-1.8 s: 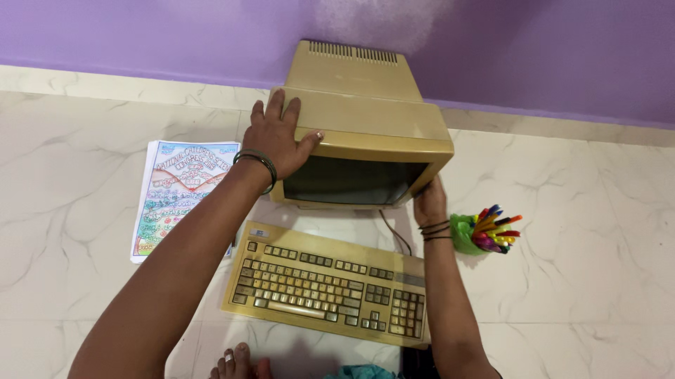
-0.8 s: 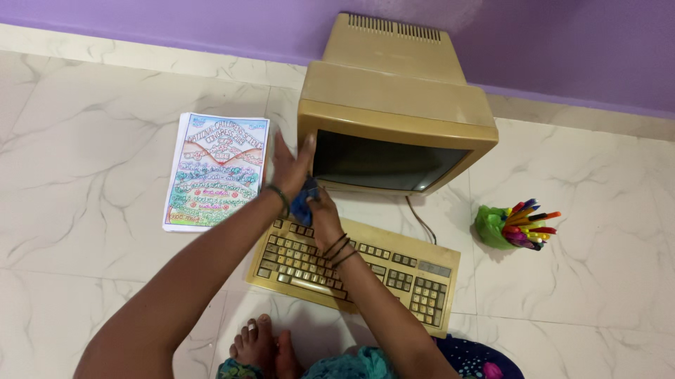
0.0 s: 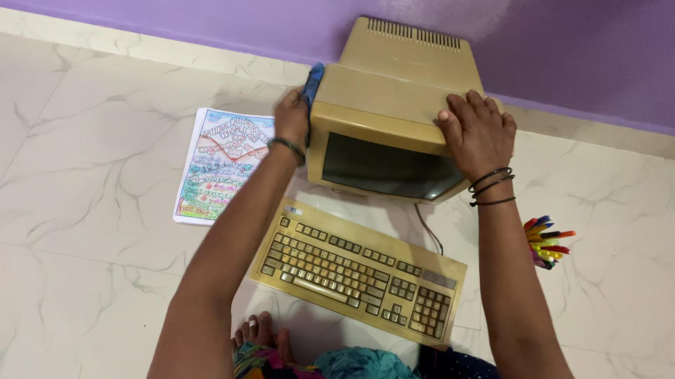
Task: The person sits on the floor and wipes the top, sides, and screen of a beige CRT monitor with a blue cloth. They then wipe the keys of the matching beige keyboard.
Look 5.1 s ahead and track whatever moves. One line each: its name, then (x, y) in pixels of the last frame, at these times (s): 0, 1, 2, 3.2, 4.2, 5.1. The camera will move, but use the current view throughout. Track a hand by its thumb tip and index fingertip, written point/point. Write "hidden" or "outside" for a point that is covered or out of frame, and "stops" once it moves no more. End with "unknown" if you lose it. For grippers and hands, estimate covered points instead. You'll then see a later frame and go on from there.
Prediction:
blue cloth: (313, 83) hidden (348, 41) (313, 109) (324, 219) (338, 201)
left hand: (305, 94)/(311, 87) (317, 84)/(332, 98) (341, 53)/(357, 69) (305, 113)/(334, 121) (326, 195)/(331, 200) (342, 142)/(332, 104)
right hand: (442, 115)/(454, 101) (445, 116)/(455, 105) (440, 118)/(453, 107) (449, 121)/(455, 109) (329, 220)/(331, 203) (355, 190)/(357, 187)

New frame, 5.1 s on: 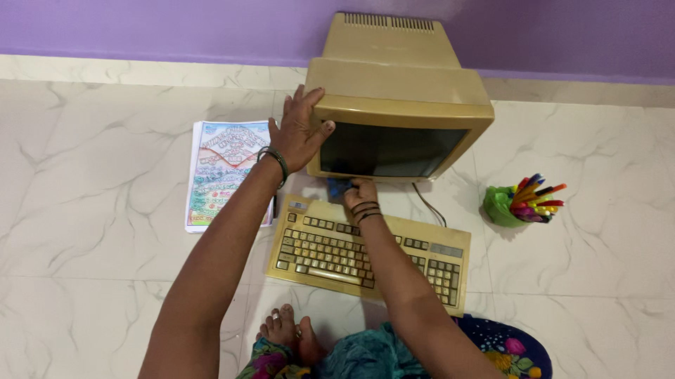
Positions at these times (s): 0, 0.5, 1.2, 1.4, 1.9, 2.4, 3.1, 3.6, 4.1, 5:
blue cloth: (339, 189) (426, 186) (452, 159) (479, 129) (438, 80) (327, 69) (430, 68) (308, 79) (316, 125) (391, 111)
left hand: (335, 125)/(322, 92) (333, 125)/(320, 93) (329, 125)/(317, 91) (328, 125)/(318, 92) (331, 129)/(317, 91) (326, 139)/(314, 88) (317, 113)/(303, 78) (282, 89)/(280, 73) (315, 80)/(302, 54) (358, 70)/(319, 117)
right hand: (353, 177)/(354, 174) (429, 177)/(431, 170) (456, 157)/(468, 139) (482, 127)/(495, 109) (434, 83)/(451, 70) (329, 81)/(337, 61) (420, 76)/(440, 62) (312, 88)/(315, 68) (324, 126)/(319, 122) (337, 124)/(334, 124)

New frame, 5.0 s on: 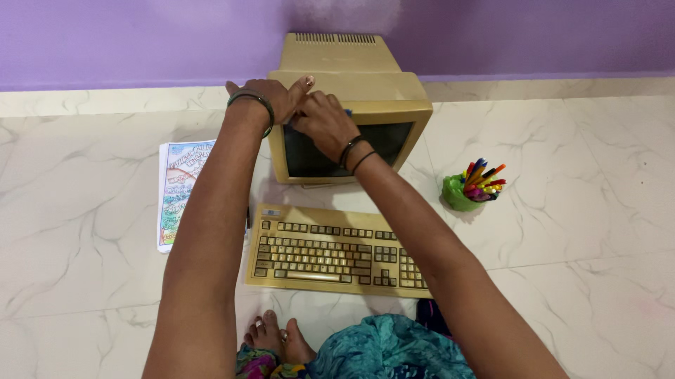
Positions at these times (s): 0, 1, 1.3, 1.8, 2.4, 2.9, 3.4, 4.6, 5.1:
blue cloth: (346, 112) (414, 138) (396, 164) (364, 186) (297, 184) (286, 177) (235, 142) (366, 135) (312, 132)
left hand: (312, 78)/(283, 123) (305, 123)/(298, 104) (296, 121)/(313, 106) (312, 133)/(312, 107) (318, 140)/(315, 100) (334, 124)/(314, 104) (333, 108)/(314, 114) (328, 109)/(313, 109) (328, 108)/(310, 102)
right hand: (300, 127)/(297, 128) (416, 142)/(414, 134) (398, 170)/(402, 155) (380, 174)/(388, 172) (306, 180)/(320, 179) (287, 175)/(292, 179) (284, 139)/(288, 135) (357, 145)/(376, 127) (293, 166)/(285, 139)

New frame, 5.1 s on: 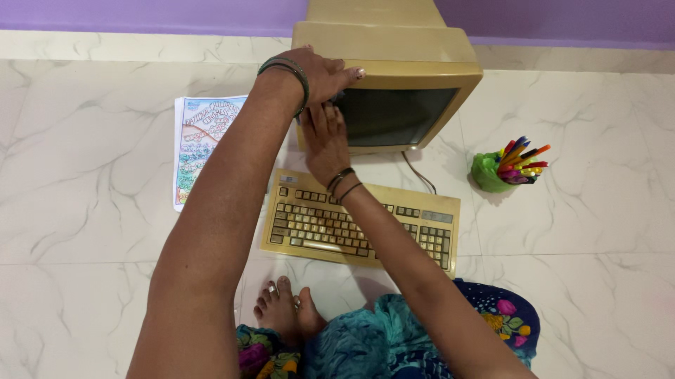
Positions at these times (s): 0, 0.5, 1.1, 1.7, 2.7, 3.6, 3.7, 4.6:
blue cloth: (335, 98) (387, 105) (380, 167) (396, 210) (435, 97) (364, 145) (366, 147) (327, 142)
left hand: (358, 71)/(337, 62) (356, 73)/(338, 61) (354, 79)/(338, 60) (352, 89)/(339, 55) stops
right hand: (312, 135)/(305, 103) (379, 132)/(389, 100) (393, 154)/(399, 145) (397, 227)/(396, 216) (431, 113)/(438, 99) (362, 150)/(371, 145) (368, 145)/(376, 144) (326, 141)/(332, 144)

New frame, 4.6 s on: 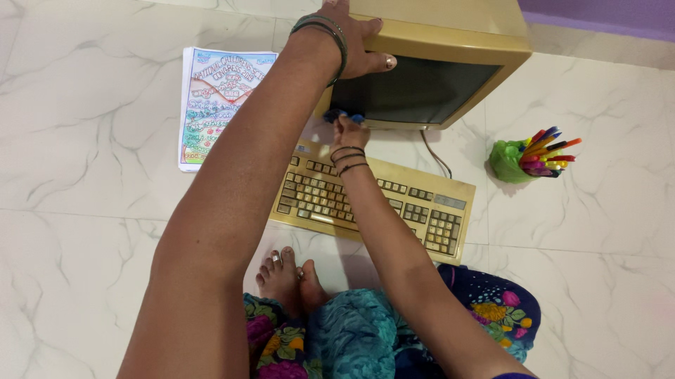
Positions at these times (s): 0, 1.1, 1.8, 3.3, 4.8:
blue cloth: (344, 117) (354, 88) (399, 67) (435, 104) (433, 119)
left hand: (392, 63)/(374, 19) (401, 48)/(376, 18) (398, 48)/(377, 18) (398, 49)/(377, 17) (398, 47)/(373, 37)
right hand: (342, 116)/(349, 120) (362, 89)/(364, 88) (400, 65)/(404, 65) (444, 101)/(443, 101) (431, 122)/(443, 111)

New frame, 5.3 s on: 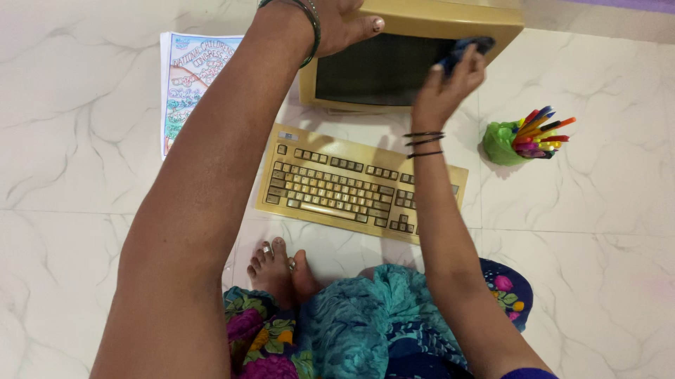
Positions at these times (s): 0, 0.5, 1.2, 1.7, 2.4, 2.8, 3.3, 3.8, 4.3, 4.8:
blue cloth: (466, 52) (373, 44) (444, 58) (345, 65) (431, 92) (337, 94) (362, 105) (431, 112) (386, 115) (305, 108)
left hand: (379, 22)/(354, 14) (382, 20)/(353, 21) (380, 22)/(346, 16) (379, 25)/(347, 18) (380, 26)/(344, 15) (380, 26)/(346, 16) (378, 28)/(348, 21) (379, 26)/(345, 18) (375, 35)/(351, 14) (376, 48)/outside
right hand: (438, 65)/(472, 40) (332, 71)/(336, 37) (416, 94)/(431, 60) (330, 105)/(328, 70) (413, 133)/(418, 95) (335, 135)/(331, 110) (361, 140)/(353, 125) (428, 122)/(429, 113) (386, 111)/(386, 109) (310, 106)/(309, 103)

